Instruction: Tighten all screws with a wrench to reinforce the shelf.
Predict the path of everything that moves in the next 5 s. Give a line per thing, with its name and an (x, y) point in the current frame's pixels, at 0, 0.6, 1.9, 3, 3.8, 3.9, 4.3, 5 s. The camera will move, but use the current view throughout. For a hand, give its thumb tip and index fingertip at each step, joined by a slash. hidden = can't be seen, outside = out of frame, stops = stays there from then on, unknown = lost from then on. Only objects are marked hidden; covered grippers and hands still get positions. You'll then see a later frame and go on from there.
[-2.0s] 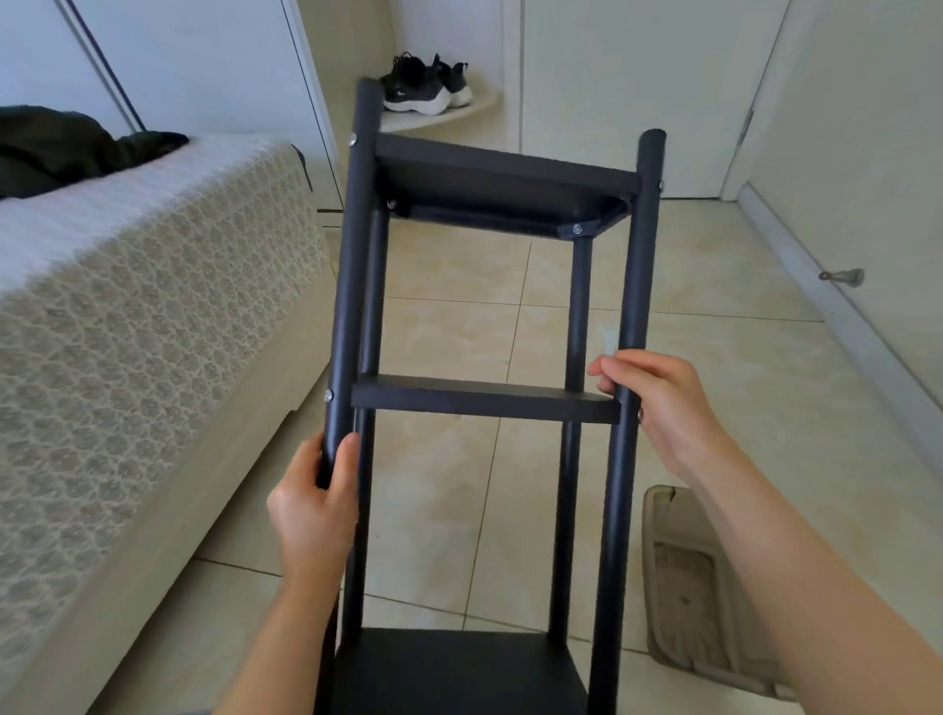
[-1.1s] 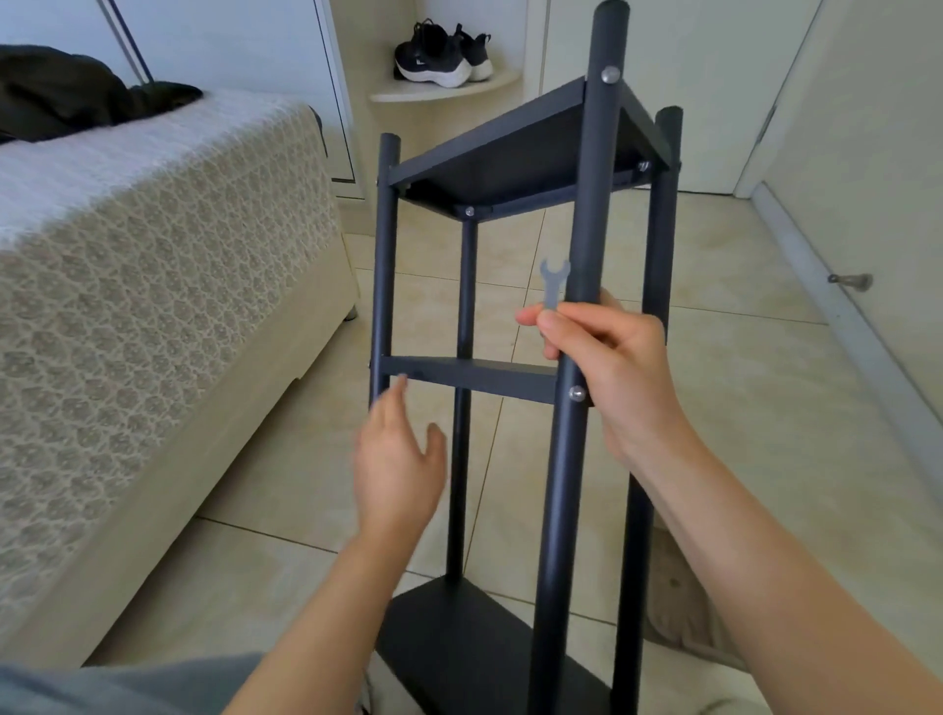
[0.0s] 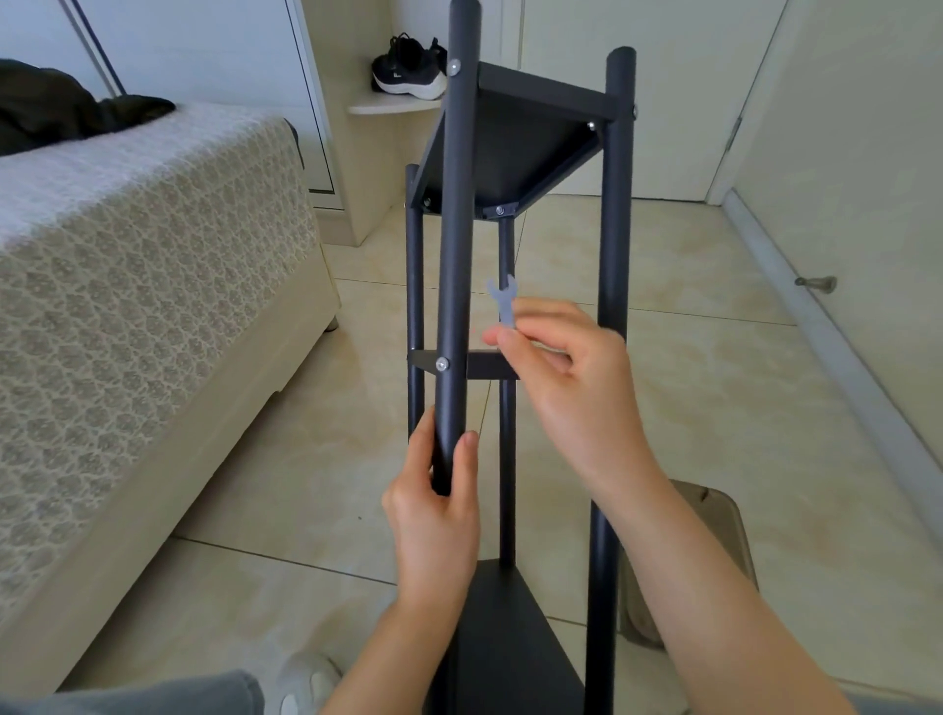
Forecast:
black three-tier metal shelf: (494, 364) (499, 361) (502, 358) (511, 360) (503, 360) (506, 362) (521, 367) (517, 367)
small silver open-end wrench: (505, 308) (507, 409) (462, 378) (474, 381) (468, 393) (471, 393) (484, 389) (465, 382)
left hand: (469, 434)/(453, 405) (450, 426)/(443, 398) (440, 426)/(446, 409) (446, 427)/(453, 399) (432, 425)/(434, 401) (435, 425)/(435, 390) (455, 431)/(451, 392) (448, 430)/(451, 390)
right hand: (501, 334)/(484, 334) (505, 423)/(496, 444) (457, 389)/(454, 421) (469, 387)/(469, 428) (461, 407)/(457, 435) (464, 408)/(461, 435) (481, 400)/(481, 437) (460, 393)/(460, 426)

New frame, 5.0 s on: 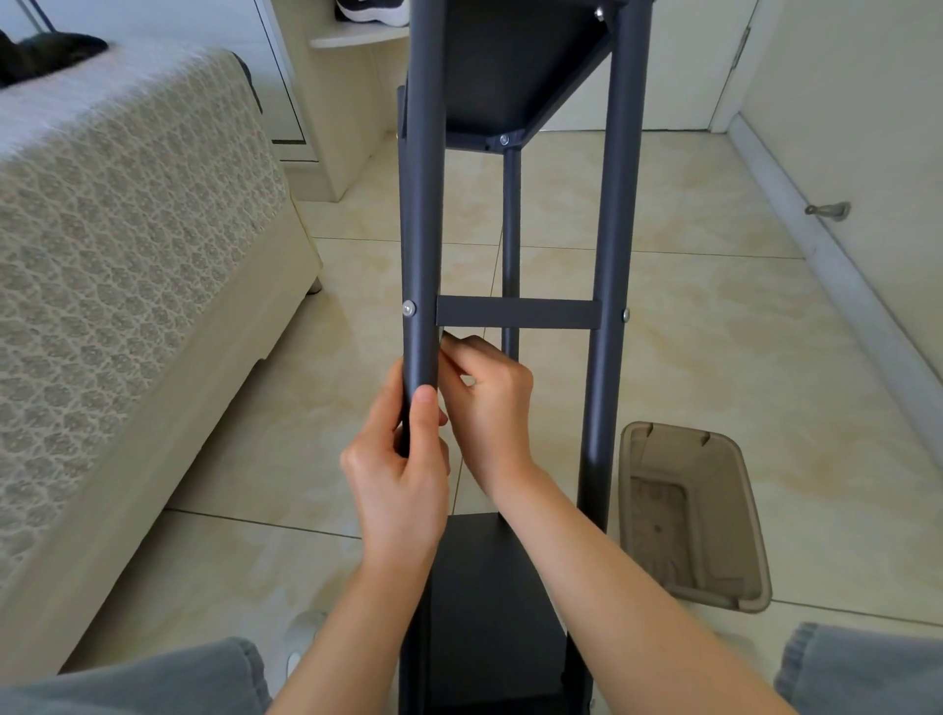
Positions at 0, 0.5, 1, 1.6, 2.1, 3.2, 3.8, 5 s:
black three-tier metal shelf: (494, 313) (494, 311) (485, 329) (479, 323) (466, 323) (468, 321) (488, 319) (490, 322)
small silver open-end wrench: (441, 335) (484, 378) (642, 272) (592, 235) (503, 213) (412, 223) (447, 247) (466, 351)
left hand: (418, 388)/(421, 343) (422, 391)/(419, 377) (431, 410)/(416, 379) (426, 406)/(413, 375) (381, 398)/(386, 380) (511, 417)/(455, 345) (479, 422)/(430, 352) (449, 422)/(408, 353)
right hand: (436, 347)/(438, 382) (471, 399)/(467, 419) (629, 306)/(615, 317) (584, 268)/(561, 280) (500, 241)/(478, 257) (409, 246)/(388, 242) (446, 274)/(426, 287) (463, 369)/(444, 382)

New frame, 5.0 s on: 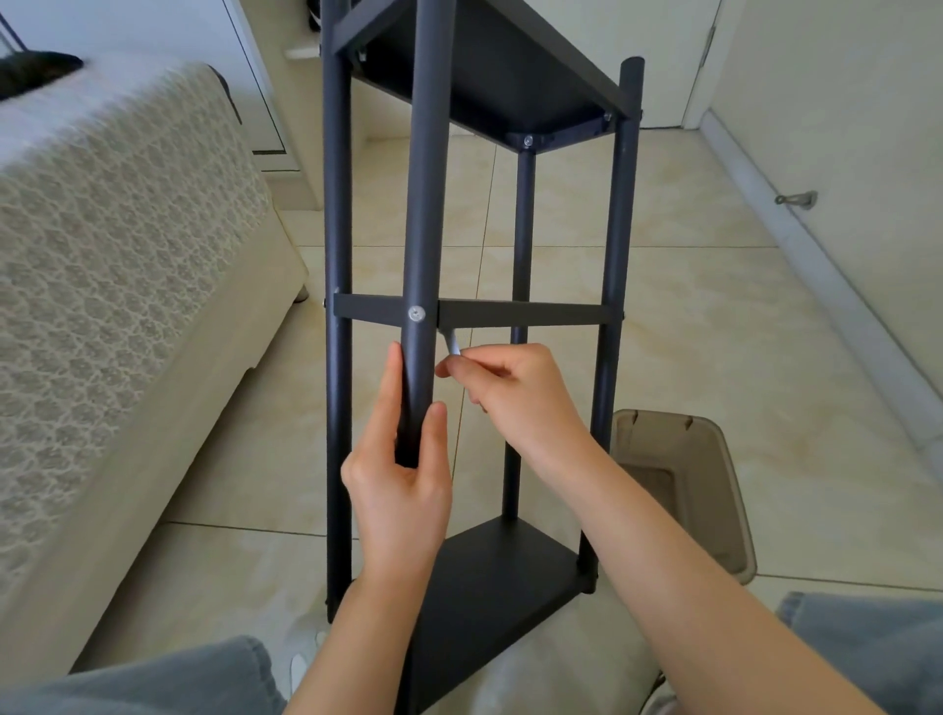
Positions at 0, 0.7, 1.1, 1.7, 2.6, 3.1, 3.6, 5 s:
black three-tier metal shelf: (471, 314) (443, 311) (446, 311) (441, 313) (432, 316) (439, 315) (447, 316) (465, 317)
small silver open-end wrench: (451, 343) (408, 338) (401, 339) (415, 347) (383, 345) (394, 355) (408, 348) (536, 366)
left hand: (437, 411)/(394, 346) (397, 400)/(351, 340) (398, 398)/(352, 340) (394, 405)/(347, 346) (384, 406)/(337, 352) (388, 408)/(341, 351) (398, 411)/(354, 350) (408, 409)/(359, 351)
right hand: (448, 360)/(431, 374) (401, 349)/(413, 389) (390, 346)/(394, 376) (410, 363)/(419, 400) (378, 352)/(375, 377) (388, 367)/(390, 396) (407, 359)/(415, 396) (535, 387)/(526, 395)

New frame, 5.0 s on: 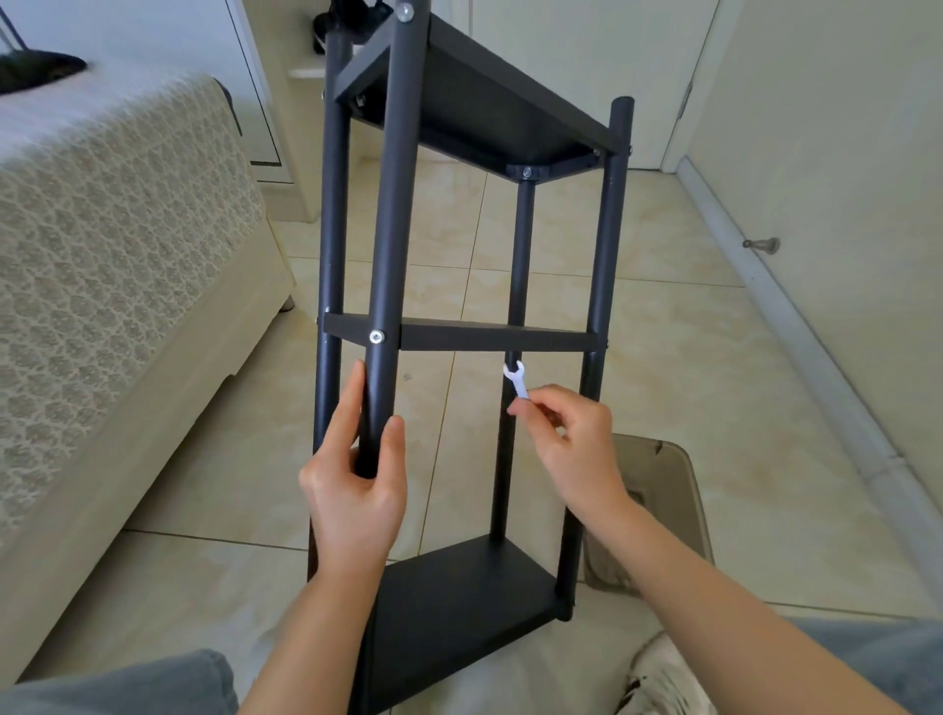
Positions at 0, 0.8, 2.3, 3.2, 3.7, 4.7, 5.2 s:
black three-tier metal shelf: (455, 335) (468, 339) (436, 336) (469, 319) (446, 326) (487, 333) (467, 330)
small silver open-end wrench: (519, 385) (607, 328) (471, 175) (397, 192) (390, 216) (501, 367) (464, 358)
left hand: (396, 419)/(353, 360) (400, 432)/(389, 412) (296, 424)/(269, 380) (469, 385)/(472, 376) (432, 397)/(436, 384) (462, 403)/(468, 390) (446, 392)/(453, 396)
right hand: (517, 404)/(508, 411) (604, 346)/(601, 351) (467, 210)/(450, 224) (404, 220)/(381, 238) (397, 238)/(376, 255) (495, 382)/(492, 413) (463, 367)/(481, 419)

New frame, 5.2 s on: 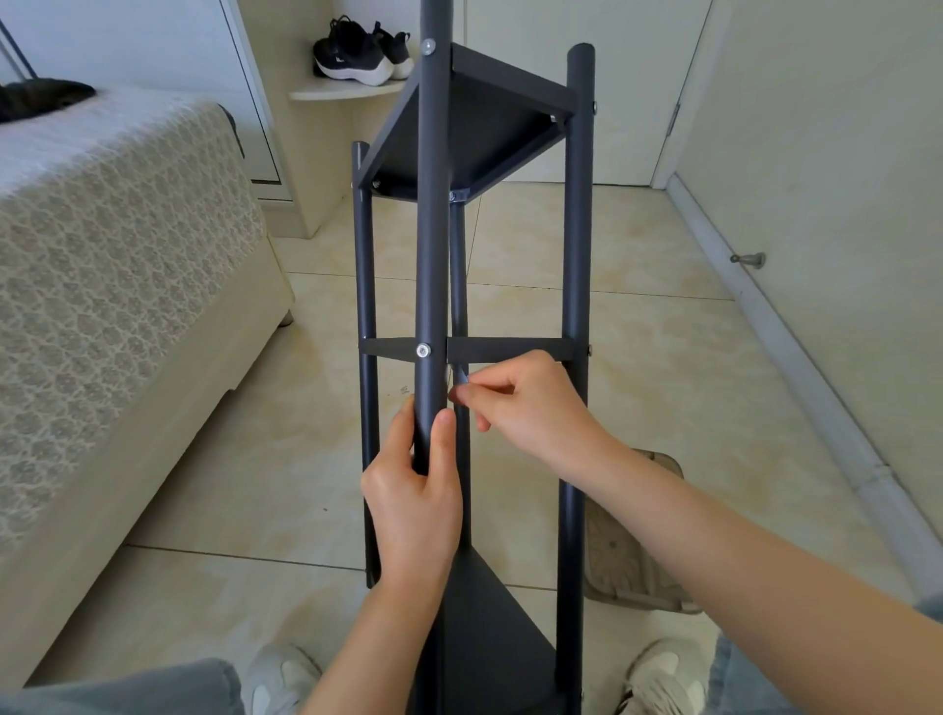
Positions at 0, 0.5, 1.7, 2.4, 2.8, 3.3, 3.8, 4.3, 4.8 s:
small silver open-end wrench: (460, 376) (448, 376) (444, 377) (442, 379) (441, 381) (438, 378) (422, 381) (428, 386) (515, 402)
left hand: (443, 409)/(450, 412) (434, 410)/(436, 399) (429, 413)/(435, 402) (418, 412)/(422, 404) (414, 413)/(412, 392) (417, 415)/(416, 397) (403, 417)/(410, 403) (395, 418)/(404, 407) (399, 415)/(412, 417)
right hand: (459, 384)/(476, 434) (435, 392)/(428, 401) (444, 385)/(453, 422) (418, 386)/(418, 411) (435, 394)/(430, 416) (439, 386)/(444, 424) (417, 393)/(415, 410) (428, 401)/(423, 405) (521, 419)/(512, 439)

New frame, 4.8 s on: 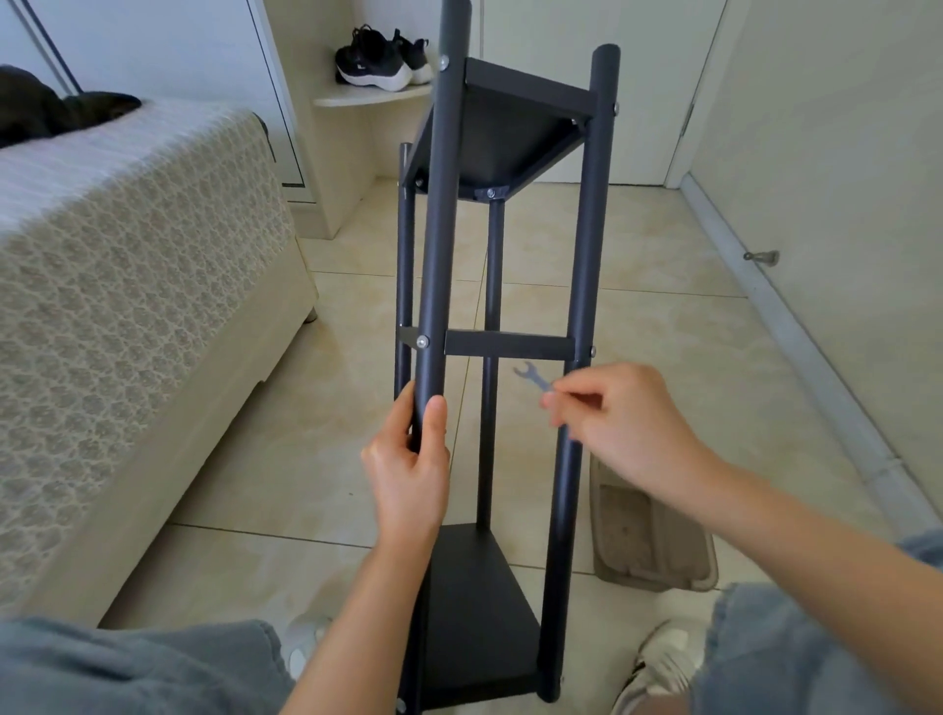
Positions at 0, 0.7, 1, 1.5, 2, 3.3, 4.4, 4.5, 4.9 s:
black three-tier metal shelf: (477, 343) (475, 336) (482, 334) (499, 334) (513, 329) (530, 337) (511, 338) stops
small silver open-end wrench: (538, 380) (531, 275) (529, 228) (491, 224) (491, 218) (546, 350) (483, 366) (481, 364) hidden
left hand: (435, 391)/(444, 395) (421, 398)/(419, 391) (417, 386)/(418, 399) (395, 380)/(402, 391) (452, 356)/(464, 343) (518, 376)/(524, 359) (472, 364)/(484, 360) (472, 366)/(482, 377) (468, 373)/(472, 380)
right hand: (543, 395)/(535, 413) (540, 278)/(530, 283) (520, 258)/(510, 262) (485, 255)/(472, 260) (481, 249)/(470, 249) (541, 371)/(534, 379) (484, 381)/(472, 392) (479, 377)/(469, 385) (479, 374)/(469, 371)

